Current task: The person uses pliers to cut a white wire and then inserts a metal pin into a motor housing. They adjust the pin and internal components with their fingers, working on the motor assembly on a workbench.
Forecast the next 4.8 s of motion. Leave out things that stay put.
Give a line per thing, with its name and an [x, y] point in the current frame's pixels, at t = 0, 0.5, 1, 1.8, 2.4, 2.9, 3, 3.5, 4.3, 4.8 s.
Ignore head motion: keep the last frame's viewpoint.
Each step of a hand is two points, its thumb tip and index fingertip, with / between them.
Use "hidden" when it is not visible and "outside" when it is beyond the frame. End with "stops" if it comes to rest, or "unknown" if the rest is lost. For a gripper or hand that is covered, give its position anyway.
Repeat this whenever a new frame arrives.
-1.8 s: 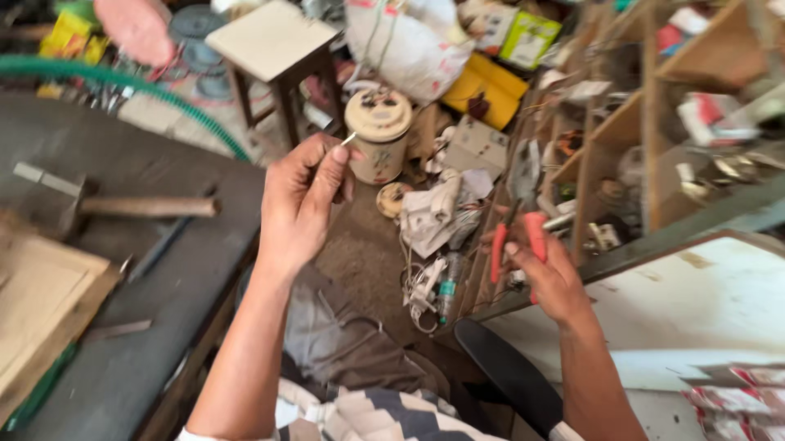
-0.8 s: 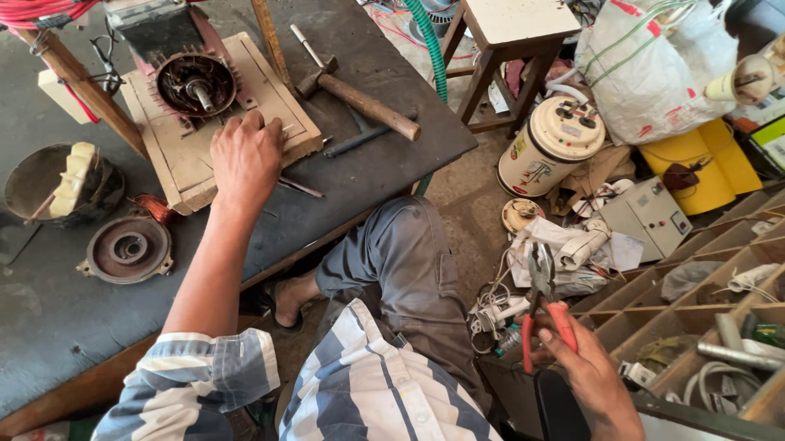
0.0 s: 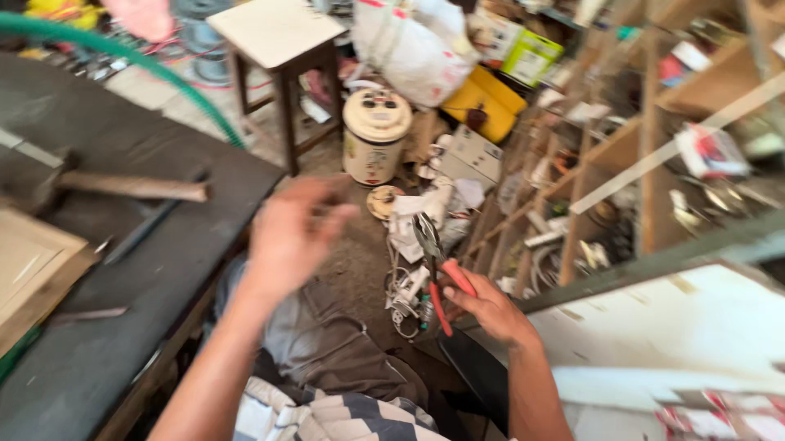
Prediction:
red-handled pliers: [439, 267] [484, 269] [536, 253] [569, 209] [569, 205] [568, 202] [569, 203] [552, 224] [556, 219] [489, 247]
long white wire: [675, 147] [678, 80] [684, 82] [728, 118] [736, 113] [717, 115] [721, 118] [746, 138] [727, 130] [619, 65]
left hand: [352, 212]/[345, 183] [588, 181]/[581, 125] [581, 164]/[595, 117] [544, 178]/[592, 52] [574, 192]/[555, 181] [557, 200]/[553, 188] [565, 189]/[566, 176] [571, 190]/[551, 213] [557, 182]/[562, 184] [443, 193]/[437, 197]
right hand: [450, 292]/[442, 271] [491, 291]/[484, 269] [531, 283]/[524, 258] [561, 241]/[597, 185] [547, 247]/[554, 227] [539, 239]/[548, 217] [538, 243]/[547, 221] [542, 265]/[537, 243] [533, 260]/[542, 225] [489, 263]/[479, 249]

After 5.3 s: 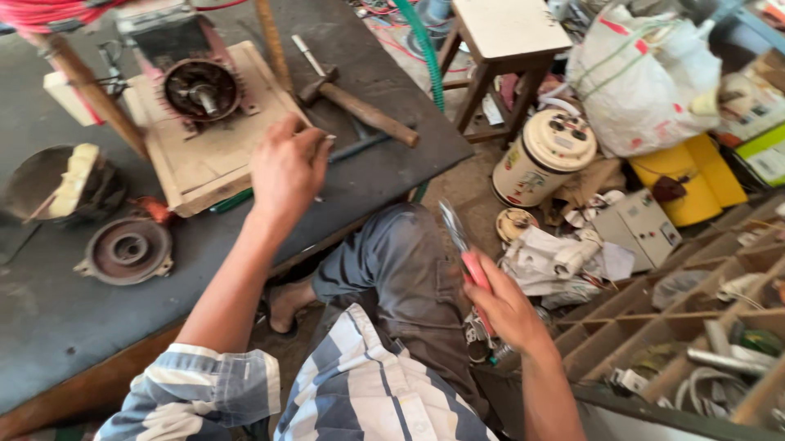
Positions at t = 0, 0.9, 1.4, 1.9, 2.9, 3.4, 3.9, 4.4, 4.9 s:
red-handled pliers: [470, 260] [383, 134] stops
short white wire piece: [329, 137] [310, 155] [302, 147] [279, 133] hidden hidden [215, 133] [204, 140] [201, 139]
left hand: [329, 142]/[324, 140] [307, 162]/[306, 160] [294, 151]/[292, 149] [167, 125]/[94, 75] [174, 136]/[109, 71] [181, 134]/[119, 73] stops
right hand: [465, 283]/[466, 251] [317, 163]/[308, 145] [316, 143]/[314, 138] [273, 134]/[272, 124] [162, 138]/[144, 124] [192, 131]/[187, 124] [216, 137]/[224, 111] [208, 142]/[216, 114] [204, 142]/[209, 116]

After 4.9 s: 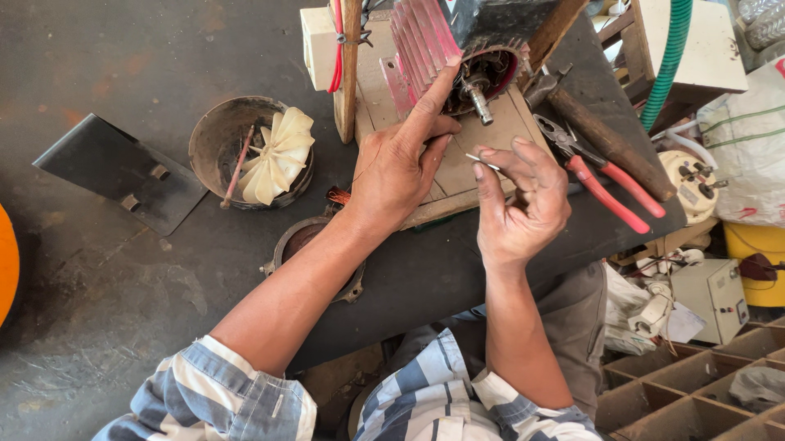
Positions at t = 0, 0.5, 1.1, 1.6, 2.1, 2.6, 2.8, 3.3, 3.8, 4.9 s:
short white wire piece: [483, 162] [477, 158] [477, 152] [467, 143] [462, 137] [458, 122] [455, 121] [445, 120] stops
left hand: [447, 141]/[445, 63] [444, 141]/[445, 63] [446, 146]/[450, 65] [423, 132]/[422, 57] [418, 132]/[403, 60] [419, 134]/[404, 59] [417, 135]/[403, 61] [413, 136]/[400, 62] [411, 134]/[398, 60] [415, 134]/[407, 57]
right hand: [477, 163]/[523, 142] [470, 156]/[499, 130] [470, 150]/[496, 122] [460, 144]/[475, 112] [454, 133]/[466, 90] [449, 120]/[455, 78] [448, 123]/[454, 80] [443, 123]/[444, 80] [449, 123]/[449, 115] [465, 140]/[468, 133]

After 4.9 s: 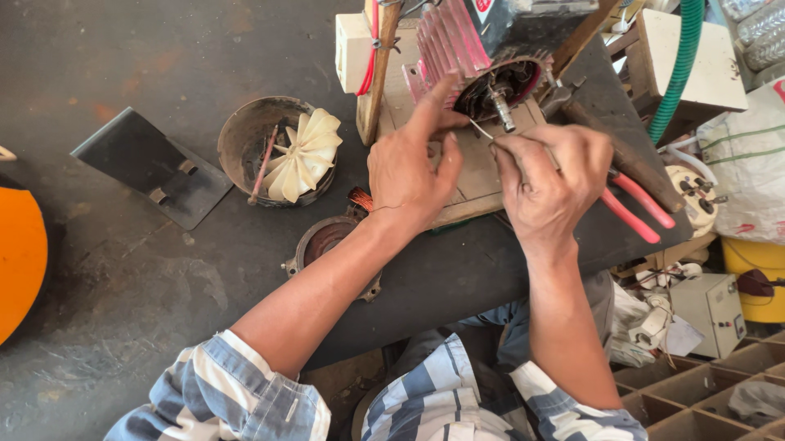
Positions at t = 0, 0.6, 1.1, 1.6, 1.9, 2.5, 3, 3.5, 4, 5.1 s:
short white wire piece: [482, 130] [480, 142] [471, 140] [467, 135] [465, 132] [461, 127] [461, 121] [459, 119] hidden hidden
left hand: [451, 139]/[451, 65] [472, 151]/[496, 77] [459, 147]/[489, 76] [454, 140]/[488, 78] [455, 139]/[487, 81] [453, 135]/[474, 76] [444, 133]/[461, 70] [440, 131]/[446, 58] [443, 129]/[447, 58] [456, 153]/[471, 139]
right hand: [497, 147]/[504, 140] [482, 146]/[496, 134] [472, 151]/[490, 142] [475, 145]/[491, 128] [461, 133]/[472, 122] [455, 125]/[472, 116] [460, 122]/[471, 109] [464, 124]/[477, 106] [469, 123]/[467, 113] [505, 99]/[506, 78]

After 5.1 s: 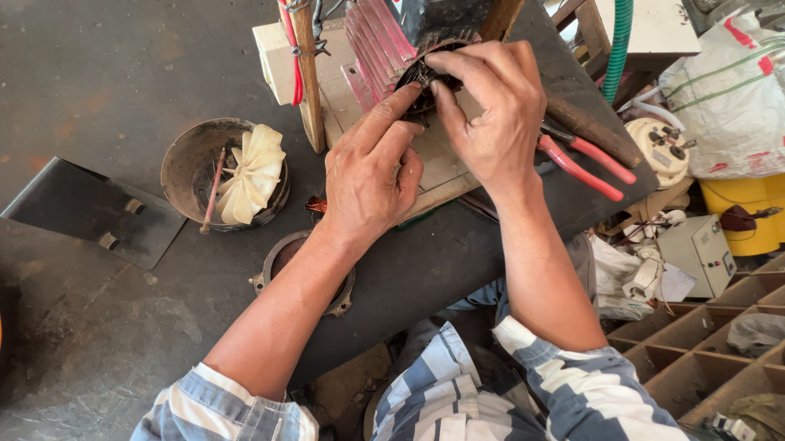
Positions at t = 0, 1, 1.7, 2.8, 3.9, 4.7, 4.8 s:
thin brown metal strip: [480, 206] [480, 206] [480, 206] [405, 116] hidden [483, 73] [489, 66]
left hand: [403, 146]/[414, 130] [416, 134]/[419, 112] [408, 130]/[413, 106] [401, 129]/[385, 82] [406, 133]/[386, 78] [436, 118]/[407, 38] [437, 114]/[412, 33]
right hand: [443, 84]/[436, 64] [443, 119]/[446, 112] [568, 146]/[563, 143] [422, 131]/[428, 110] [474, 125]/[479, 118] [468, 113]/[477, 101] [474, 107]/[483, 95]

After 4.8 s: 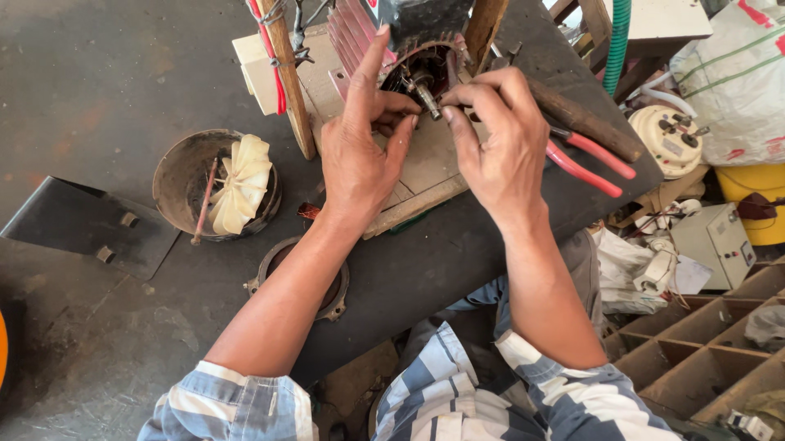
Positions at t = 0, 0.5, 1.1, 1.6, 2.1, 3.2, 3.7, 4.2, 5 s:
thin brown metal strip: [451, 71] [448, 66] [423, 72] [422, 89] [475, 68] [454, 84] hidden hidden [472, 59]
left hand: [412, 118]/[374, 40] [411, 144]/[422, 119] [407, 156]/[403, 143] [407, 154]/[403, 143] [409, 155]/[403, 148] [409, 157]/[408, 144] [407, 160]/[424, 118] stops
right hand: [447, 109]/[455, 98] [446, 100]/[448, 92] [447, 96]/[448, 77] [455, 96]/[439, 84] [498, 93]/[471, 71] [498, 113]/[456, 82] [482, 107]/[450, 80] [485, 98]/[447, 86] [495, 104]/[470, 74]

